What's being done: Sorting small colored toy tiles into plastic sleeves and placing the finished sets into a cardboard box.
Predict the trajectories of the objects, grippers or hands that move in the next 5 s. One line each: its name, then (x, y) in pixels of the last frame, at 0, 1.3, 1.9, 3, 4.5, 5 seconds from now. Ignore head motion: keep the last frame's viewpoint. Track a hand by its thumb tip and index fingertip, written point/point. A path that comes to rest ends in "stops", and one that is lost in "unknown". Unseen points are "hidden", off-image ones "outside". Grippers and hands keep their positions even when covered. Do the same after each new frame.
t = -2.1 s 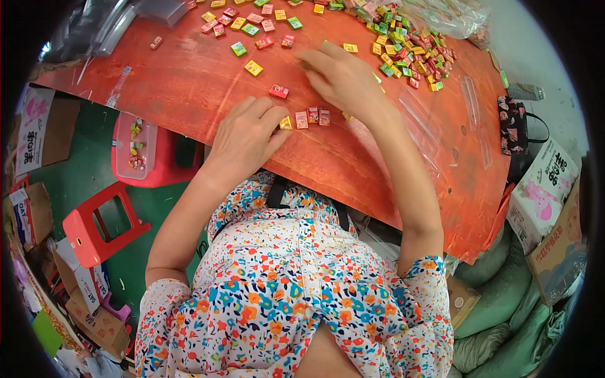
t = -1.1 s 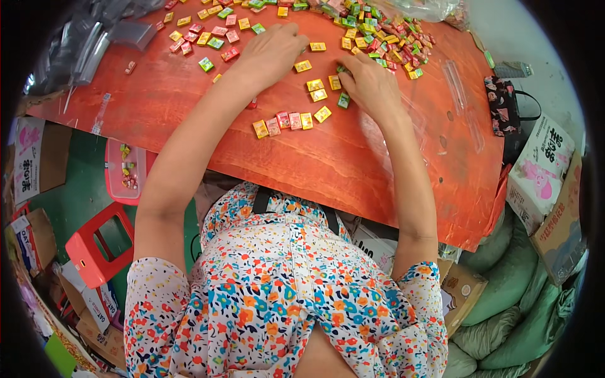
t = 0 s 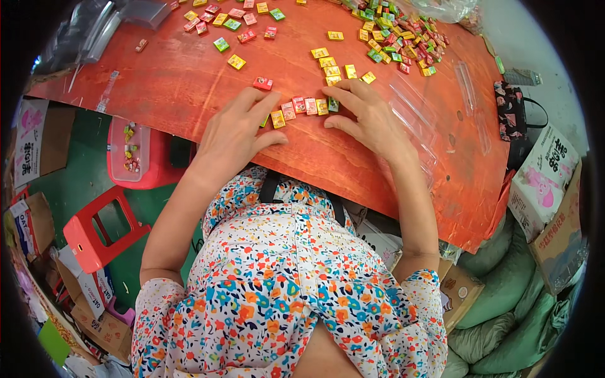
red toy tile: (299, 105) (408, 94) hidden (419, 103) stops
pink toy tile: (311, 106) (414, 101) hidden (424, 108) stops
yellow toy tile: (321, 107) (419, 107) hidden (428, 114) stops
green toy tile: (264, 121) hidden hidden hidden (400, 85) (400, 85)
green toy tile: (333, 104) hidden hidden (433, 119) stops
red toy tile: (263, 84) (263, 84) (263, 84) (263, 84) (276, 130) (306, 127)
yellow toy tile: (236, 62) (236, 62) (236, 62) hidden (250, 98) (272, 117)
left hand: (279, 135)/(276, 96) (397, 96)/(397, 85) (379, 123)/(395, 78) (275, 62)/(259, 24) (254, 103)/(253, 90) (289, 88)/(293, 71)
right hand: (328, 120)/(326, 90) (408, 107)/(414, 96) (396, 116)/(411, 90) (335, 64)/(350, 32) (282, 136)/(277, 120) (307, 138)/(308, 117)

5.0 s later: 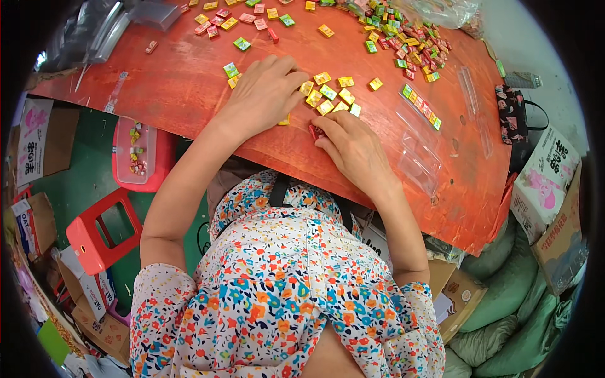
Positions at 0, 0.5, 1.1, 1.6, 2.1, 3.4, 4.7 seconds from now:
red toy tile: (317, 131) (299, 98) (301, 105) stops
yellow toy tile: (306, 88) (285, 101) (290, 102) stops
yellow toy tile: (284, 120) (284, 120) (284, 120) (287, 132) hidden hidden hidden
yellow toy tile: hidden hidden hidden (315, 104) (341, 118) (316, 106) (330, 110)
green toy tile: (328, 92) (328, 92) (328, 92) (328, 92) (332, 92) (279, 103) (279, 103)
green toy tile: (355, 110) (355, 110) (355, 110) (355, 110) (355, 110) (327, 106) (328, 109)
red toy tile: (263, 66) (263, 66) (263, 66) (263, 66) (263, 66) (264, 66) (257, 106)
left hand: (300, 93)/(304, 77) (283, 112)/(278, 98) (285, 109)/(283, 95) (287, 139)/(282, 125) (312, 89)/(313, 84) (272, 90)/(262, 71) (269, 117)/(251, 106)
right hand: (317, 143)/(318, 122) (302, 106)/(306, 88) (315, 110)/(316, 93) (317, 117)/(325, 102) (365, 86)/(369, 78) (323, 108)/(323, 85) (265, 34)/(257, 21)

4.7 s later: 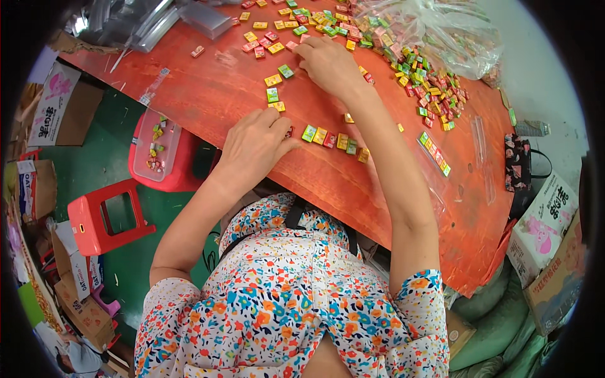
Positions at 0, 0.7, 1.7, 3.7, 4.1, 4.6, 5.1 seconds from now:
red toy tile: (330, 140) (330, 140) (330, 140) (429, 168) (425, 169) hidden hidden
yellow toy tile: (320, 136) (320, 136) (320, 136) (424, 162) stops
yellow toy tile: (342, 142) (342, 142) (342, 142) (436, 175) stops
green toy tile: (309, 133) (309, 133) (309, 133) (420, 158) stops
green toy tile: (352, 146) (352, 146) (352, 146) (435, 179) stops
red toy tile: (288, 132) hidden (297, 127) hidden hidden (415, 155) (415, 155)
yellow toy tile: (364, 155) (364, 155) (366, 146) hidden hidden hidden (440, 186)
left hand: (295, 143)/(281, 131) (341, 159)/(349, 131) (297, 143)/(300, 111) (396, 178)/(416, 144) (391, 191)/(410, 147) (370, 179)/(386, 141) (345, 184)/(357, 153)
right hand: (301, 63)/(295, 49) (379, 146)/(383, 130) (369, 151)/(375, 141) (419, 181)/(436, 163) (404, 189)/(426, 164) (403, 81)/(411, 74) (352, 58)/(352, 34)

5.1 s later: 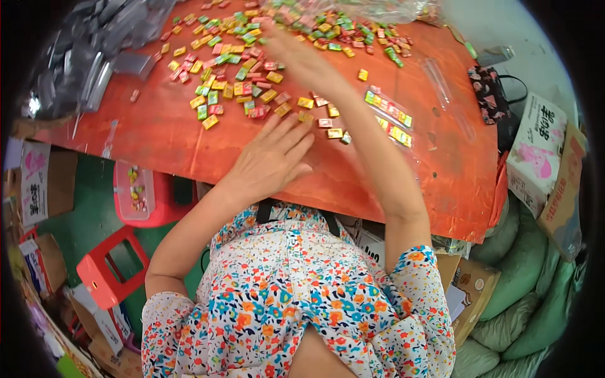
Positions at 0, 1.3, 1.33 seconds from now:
left hand: (304, 169)/(305, 136) (261, 129)/(258, 115) (264, 135)/(260, 120)
right hand: (264, 49)/(262, 27) (313, 124)/(312, 108) (312, 127)/(311, 111)

